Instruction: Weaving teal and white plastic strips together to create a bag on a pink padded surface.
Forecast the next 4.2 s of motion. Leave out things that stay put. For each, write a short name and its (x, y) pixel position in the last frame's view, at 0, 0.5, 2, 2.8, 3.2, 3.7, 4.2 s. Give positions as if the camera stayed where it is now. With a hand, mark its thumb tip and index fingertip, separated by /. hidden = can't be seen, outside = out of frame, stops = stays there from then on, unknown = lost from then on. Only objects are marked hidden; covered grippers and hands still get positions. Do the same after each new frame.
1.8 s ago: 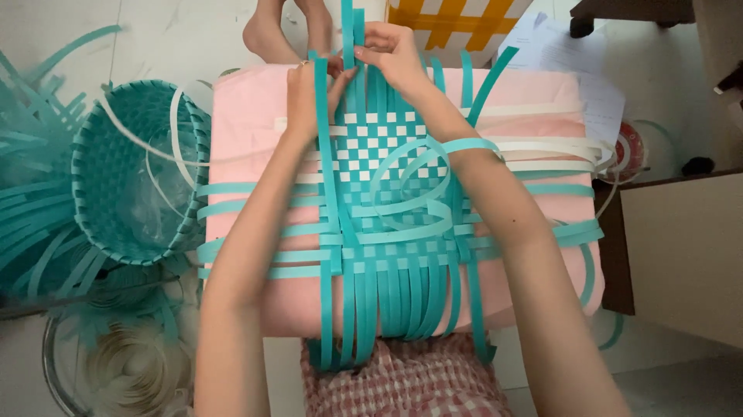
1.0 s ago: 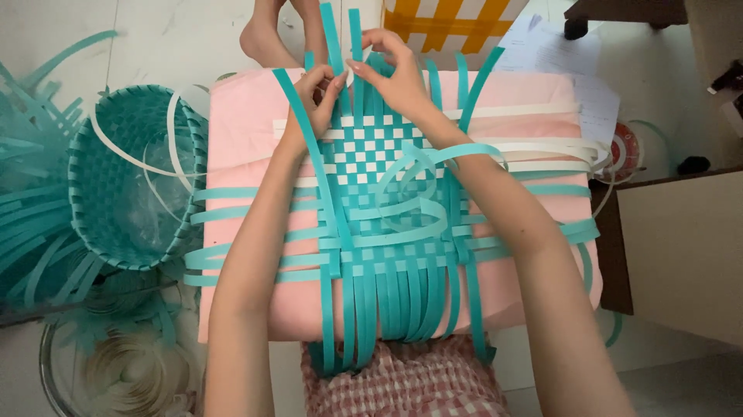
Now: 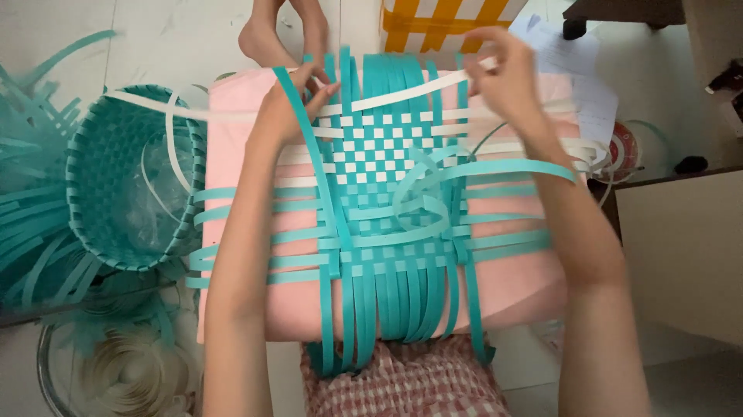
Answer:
long white plastic strip: (238, 117) (273, 95) (281, 58) (261, 69) (259, 83) (262, 87) (280, 71)
left hand: (335, 87)/(324, 84) (365, 97)/(370, 79) (333, 110)/(330, 76) (324, 118)/(317, 77) (316, 146)/(302, 107) (357, 122)/(352, 75) (364, 134)/(362, 89)
right hand: (467, 68)/(466, 37) (455, 57)/(451, 24) (375, 70)/(370, 85) (379, 68)/(361, 82) (377, 69)/(358, 81) (378, 67)/(359, 75) (380, 140)/(390, 97)

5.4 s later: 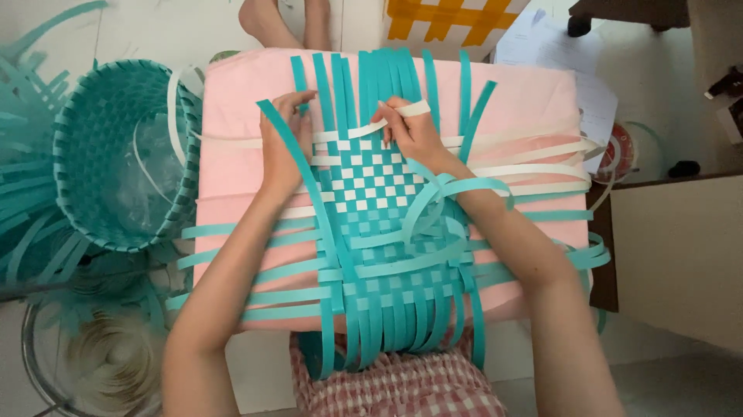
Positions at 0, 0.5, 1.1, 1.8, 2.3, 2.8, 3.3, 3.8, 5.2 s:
long white plastic strip: (246, 142) (228, 137) (220, 149) (240, 157) (239, 161) (236, 163) (238, 162) (237, 164) (243, 156)
left hand: (307, 119)/(313, 88) (302, 127)/(302, 111) (301, 148)/(296, 122) (361, 143)/(368, 110) (357, 125)/(348, 115) (350, 126)/(344, 118) (349, 130)/(343, 118) (352, 130)/(346, 120) (370, 131)/(373, 115)
right hand: (383, 108)/(372, 124) (383, 111)/(370, 126) (382, 107)/(373, 125) (377, 118)/(368, 109) (372, 123)/(367, 114) (370, 132)/(368, 117) (368, 114)/(373, 106) (361, 112)/(371, 109) (378, 121)/(378, 115)

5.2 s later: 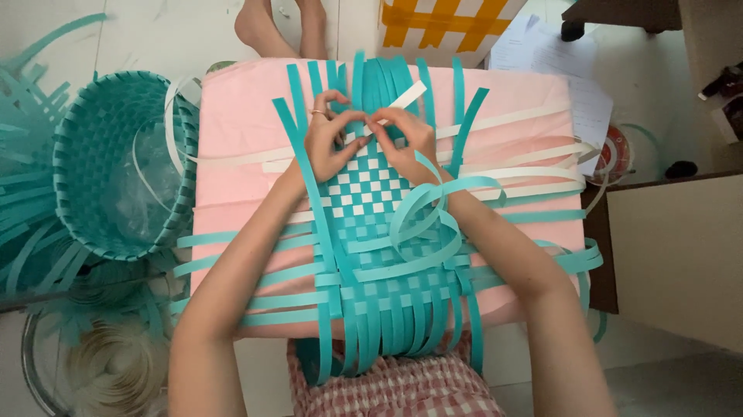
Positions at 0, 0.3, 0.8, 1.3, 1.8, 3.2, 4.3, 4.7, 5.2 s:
left hand: (364, 133)/(366, 117) (375, 136)/(361, 126) (368, 132)/(361, 119) (368, 134)/(361, 120) (371, 129)/(363, 120) (396, 134)/(392, 113) (388, 130)/(390, 105) (388, 124)/(386, 106) (394, 128)/(388, 99)
right hand: (372, 123)/(371, 118) (369, 130)/(393, 131) (381, 130)/(380, 104) (378, 124)/(380, 102) (391, 143)/(403, 131) (400, 126)/(397, 72) (404, 116)/(405, 101) (407, 121)/(415, 112) (417, 104)/(415, 87)

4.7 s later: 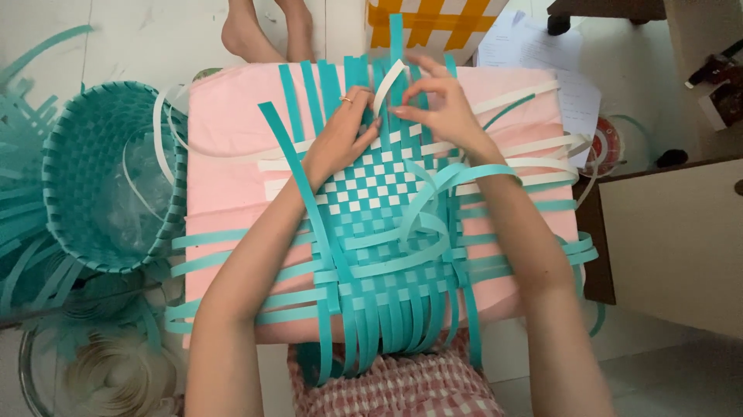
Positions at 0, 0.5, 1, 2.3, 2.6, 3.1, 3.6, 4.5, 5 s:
long white plastic strip: (238, 155) (239, 156) (245, 140) (246, 151) (248, 141) (271, 135) (292, 136) (296, 135) (300, 132)
left hand: (378, 122)/(375, 105) (384, 126)/(377, 97) (394, 138)/(401, 114) (391, 140)/(392, 96) (370, 107)/(371, 82) (280, 109)/(267, 102) (286, 139)/(278, 142) (274, 138)/(269, 137) (285, 117)/(277, 92)
right hand: (396, 119)/(404, 109) (406, 102)/(403, 84) (416, 102)/(415, 77) (420, 91)/(434, 65) (445, 109)/(445, 98) (455, 122)/(460, 115) (458, 121)/(461, 116) (462, 123)/(463, 114) (461, 120)/(466, 112)

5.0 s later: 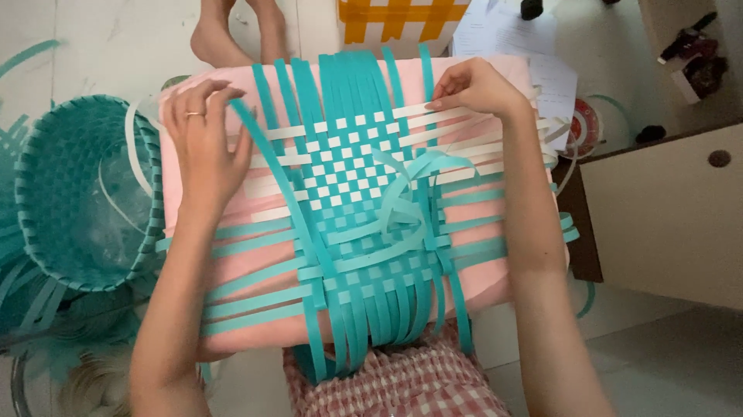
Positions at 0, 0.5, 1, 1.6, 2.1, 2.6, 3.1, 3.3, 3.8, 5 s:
long white plastic strip: (276, 133) (257, 133) (262, 128) (255, 126) stops
left hand: (252, 117)/(242, 92) (404, 119)/(417, 81) (401, 126)/(412, 102) (415, 129)/(401, 116) (416, 121)/(402, 112) (416, 121)/(403, 112) (415, 114)/(400, 113) (413, 115)/(403, 111) (414, 120)/(408, 109) (409, 131)/(421, 92)
right hand: (434, 109)/(439, 101) (438, 110)/(440, 102) (454, 110)/(439, 64) (447, 80)/(445, 48) (420, 81)/(436, 83) (426, 89)/(431, 79) (473, 143)/(458, 117) (470, 121)/(464, 83) (444, 96)/(451, 101) (453, 132)/(467, 97)

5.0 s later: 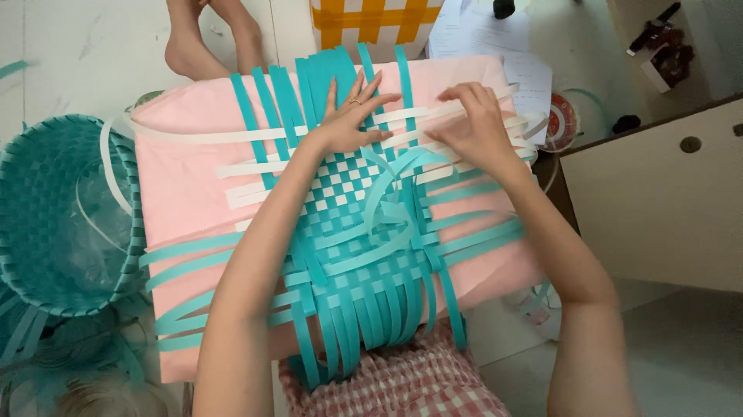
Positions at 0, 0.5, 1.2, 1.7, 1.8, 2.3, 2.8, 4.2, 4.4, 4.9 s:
left hand: (388, 136)/(397, 98) (397, 150)/(395, 93) stops
right hand: (430, 135)/(440, 100) (435, 144)/(447, 143) (445, 150)/(444, 145) (440, 153)/(442, 101) (429, 144)/(437, 115) (445, 154)/(442, 148) (445, 155)/(440, 140) (426, 164)/(427, 147) (420, 161)/(419, 141) (422, 147)/(417, 136)

